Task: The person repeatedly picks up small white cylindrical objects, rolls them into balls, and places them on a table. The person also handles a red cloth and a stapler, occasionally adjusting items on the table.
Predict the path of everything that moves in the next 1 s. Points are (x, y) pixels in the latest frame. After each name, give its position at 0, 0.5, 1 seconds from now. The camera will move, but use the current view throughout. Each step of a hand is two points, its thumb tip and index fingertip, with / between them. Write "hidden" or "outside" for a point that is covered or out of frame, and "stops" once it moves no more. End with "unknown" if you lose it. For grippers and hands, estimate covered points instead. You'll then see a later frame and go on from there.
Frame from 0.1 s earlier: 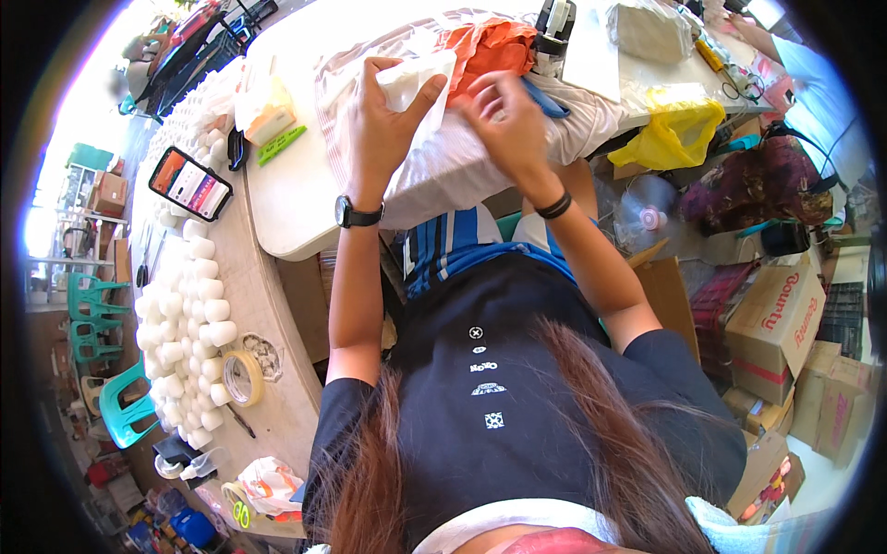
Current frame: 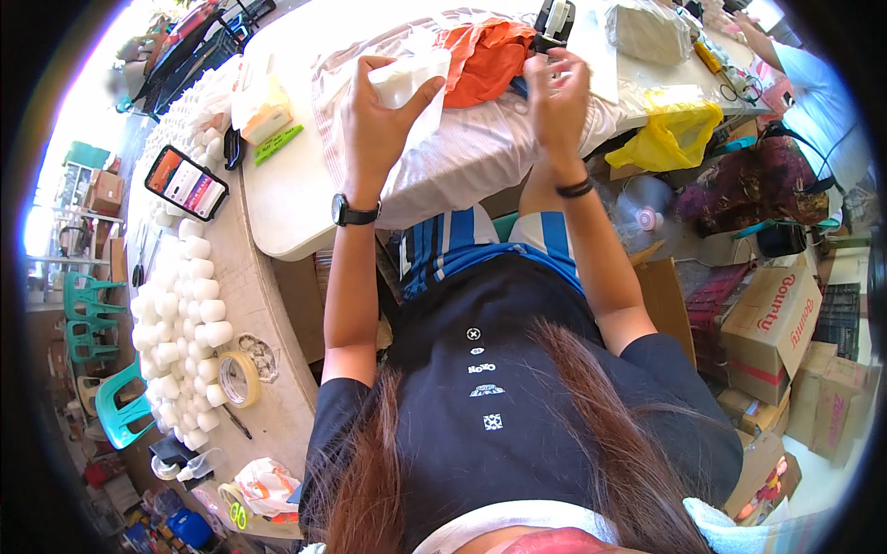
left hand: (443, 82)/(397, 69) (443, 77)/(393, 52) (430, 99)/(397, 55)
right hand: (530, 64)/(550, 61) (546, 23)/(541, 32) (544, 64)/(544, 68)

